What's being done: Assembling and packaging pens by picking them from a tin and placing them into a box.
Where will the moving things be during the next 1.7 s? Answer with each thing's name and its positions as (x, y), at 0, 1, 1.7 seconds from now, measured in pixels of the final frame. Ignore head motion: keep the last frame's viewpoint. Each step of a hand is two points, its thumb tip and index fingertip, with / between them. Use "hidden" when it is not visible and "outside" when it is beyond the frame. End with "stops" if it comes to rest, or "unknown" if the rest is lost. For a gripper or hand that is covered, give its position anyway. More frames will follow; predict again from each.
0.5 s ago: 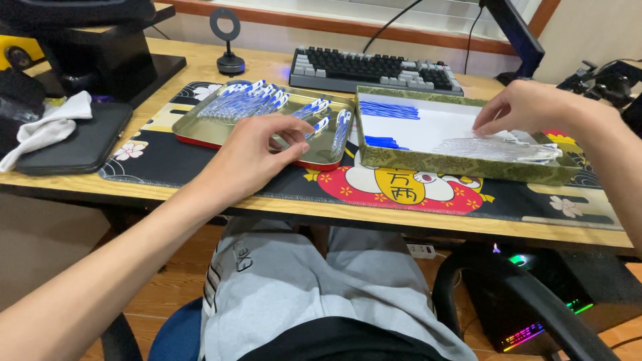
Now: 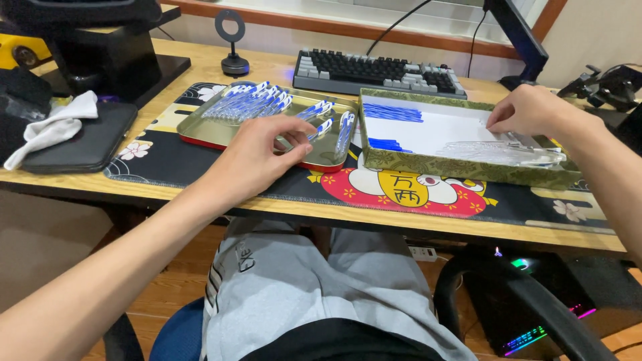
blue and white pen: (317, 131) (301, 127) (332, 104)
left hand: (311, 146)/(318, 138) (280, 143)/(285, 149) (305, 131)/(315, 125)
right hand: (491, 130)/(490, 131) (478, 54)/(467, 60) (339, 151)/(355, 180)

